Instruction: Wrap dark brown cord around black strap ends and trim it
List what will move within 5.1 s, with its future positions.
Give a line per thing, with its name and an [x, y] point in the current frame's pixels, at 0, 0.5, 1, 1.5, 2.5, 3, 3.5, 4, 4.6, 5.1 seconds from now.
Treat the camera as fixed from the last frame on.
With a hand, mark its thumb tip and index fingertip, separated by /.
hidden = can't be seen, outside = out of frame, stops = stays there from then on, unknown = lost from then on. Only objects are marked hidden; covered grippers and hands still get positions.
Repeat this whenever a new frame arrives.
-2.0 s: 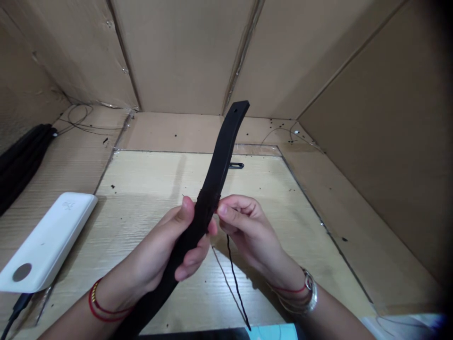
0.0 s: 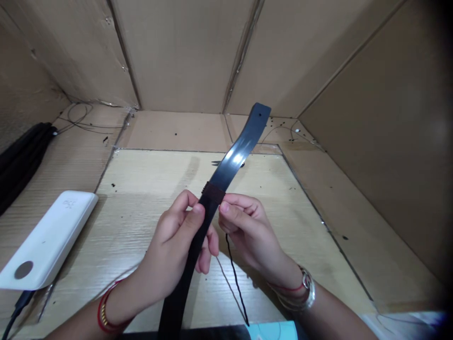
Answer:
black strap: [206, 213] [214, 216] [205, 215] [211, 216] [200, 200] [202, 211] [207, 218] [204, 217] [202, 220] [196, 236]
left hand: [205, 200]/[201, 219] [207, 199]/[228, 229] [211, 201]/[213, 218] [206, 205]/[222, 227] [204, 200]/[203, 214] [205, 197]/[203, 215] [210, 198]/[221, 219] [205, 198]/[216, 217] [202, 196]/[214, 216] [213, 209]/[213, 207]
right hand: [218, 202]/[216, 208] [220, 208]/[215, 206] [219, 195]/[218, 206] [219, 203]/[216, 206] [215, 197]/[219, 206] [213, 197]/[208, 190] [216, 205]/[208, 195] [213, 198]/[204, 195] [214, 202]/[210, 205] [214, 202]/[205, 204]

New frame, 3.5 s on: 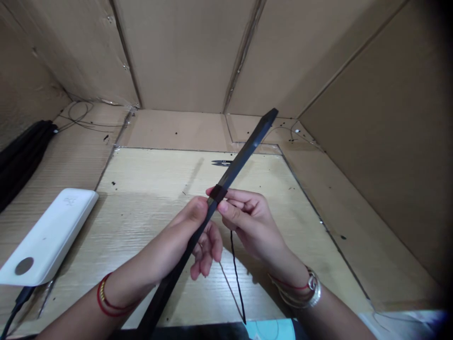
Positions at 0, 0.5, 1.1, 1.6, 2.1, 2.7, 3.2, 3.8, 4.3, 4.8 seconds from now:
black strap: [207, 215] [205, 215] [203, 218] [196, 233] [200, 240] [214, 219] [223, 213] [226, 210] [224, 211] [215, 230]
dark brown cord: [231, 239] [231, 236] [233, 240] [228, 240] [220, 275] [225, 238] [227, 242] [228, 240] [226, 242] [231, 237]
left hand: [210, 196]/[221, 217] [205, 196]/[216, 214] [203, 194]/[214, 213] [214, 207]/[213, 205] [209, 210]/[223, 183] [90, 206]/[67, 199] [73, 245]/[29, 244] [64, 248]/[17, 258] unknown
right hand: [216, 203]/[208, 194] [213, 196]/[205, 193] [215, 200]/[210, 203] [214, 200]/[205, 202] [215, 211]/[201, 201] [222, 191]/[216, 197] [229, 187]/[221, 187] [228, 182]/[221, 185] [227, 182]/[220, 185] [225, 184]/[232, 198]

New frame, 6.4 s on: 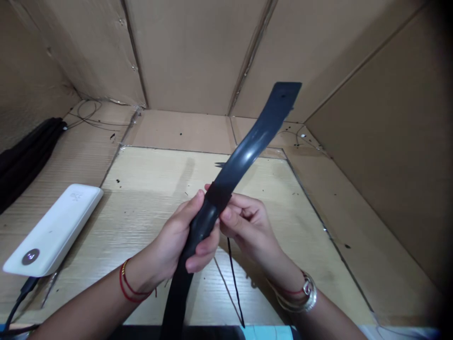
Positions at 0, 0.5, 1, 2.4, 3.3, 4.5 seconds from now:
black strap: [207, 213] [209, 214] [204, 208] [204, 202] [204, 208] [205, 210]
dark brown cord: [229, 246] [233, 242] [236, 236] [229, 238] stops
left hand: [204, 190]/[219, 226] [233, 210]/[217, 209] [216, 195]/[220, 209] [213, 197]/[213, 212] [219, 204]/[215, 210] [218, 206]/[210, 214]
right hand: [219, 210]/[207, 193] [218, 204]/[211, 193] [220, 196]/[224, 203] [217, 197]/[209, 201] [216, 199]/[211, 190] [219, 196]/[210, 189]

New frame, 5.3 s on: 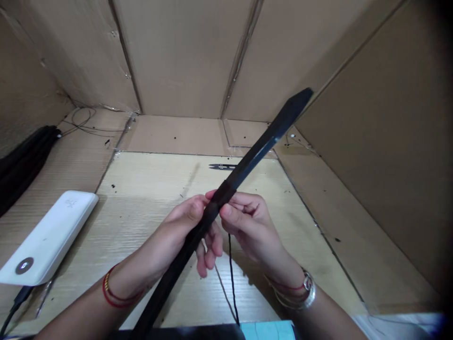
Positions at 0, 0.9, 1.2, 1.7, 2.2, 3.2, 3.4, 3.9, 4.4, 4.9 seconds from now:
black strap: [211, 213] [201, 217] [204, 222] [196, 214] [195, 209] [195, 218] [196, 218] [205, 211] [201, 210] [202, 206]
dark brown cord: [230, 244] [227, 236] [223, 246] [223, 237] [216, 236] [219, 238] [221, 238] [226, 240] [221, 242] [217, 251]
left hand: [205, 199]/[219, 216] [203, 194]/[217, 217] [200, 199]/[221, 240] [212, 206]/[206, 201] [207, 199]/[197, 213] [195, 189]/[192, 205] [195, 190]/[191, 206] [202, 199]/[198, 209] [196, 190]/[198, 237] [181, 182]/[187, 247]
right hand: [218, 206]/[207, 199] [216, 196]/[213, 200] [216, 204]/[200, 203] [212, 193]/[207, 199] [213, 194]/[215, 202] [216, 194]/[215, 197] [213, 194]/[213, 198] [217, 200]/[213, 197] [212, 207]/[210, 203] [203, 218]/[195, 207]

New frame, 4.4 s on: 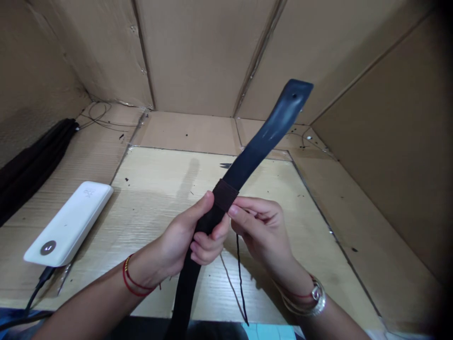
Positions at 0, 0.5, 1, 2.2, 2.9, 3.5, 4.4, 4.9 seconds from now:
black strap: [218, 210] [219, 206] [217, 206] [210, 217] [212, 226] [208, 209] [223, 207] [213, 203]
dark brown cord: [238, 244] [235, 252] [238, 240] [234, 240] [240, 245] [226, 238] [233, 239] [232, 237]
left hand: [214, 189]/[215, 236] [198, 181]/[203, 245] [228, 196]/[228, 225] [217, 187]/[217, 219] [212, 192]/[227, 238] [206, 192]/[211, 219] [216, 190]/[231, 223] [210, 182]/[222, 220]
right hand: [229, 207]/[227, 203] [221, 218]/[211, 206] [221, 205]/[217, 195] [222, 203]/[224, 212] [220, 211]/[220, 211] [222, 201]/[225, 207] [222, 213]/[219, 206] [222, 205]/[229, 209]

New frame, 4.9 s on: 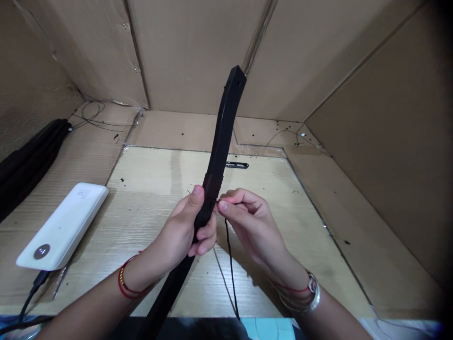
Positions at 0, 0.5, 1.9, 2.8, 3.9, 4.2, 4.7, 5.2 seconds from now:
black strap: [209, 200] [211, 214] [215, 212] [217, 200] [210, 205] [213, 207] [218, 206] [215, 210]
dark brown cord: [228, 233] [229, 245] [235, 232] [236, 235] [230, 238] [228, 243] [235, 234] [231, 237]
left hand: [205, 179]/[218, 217] [200, 184]/[242, 208] [218, 190]/[221, 221] [227, 206]/[225, 212] [222, 208]/[206, 246] [224, 218]/[204, 248] [231, 210]/[218, 234] [217, 202]/[207, 244]
right hand: [217, 201]/[225, 205] [221, 206]/[214, 205] [227, 194]/[229, 203] [228, 194]/[230, 204] [223, 208]/[225, 212] [222, 211]/[217, 204] [226, 199]/[220, 195] [220, 209]/[217, 208]

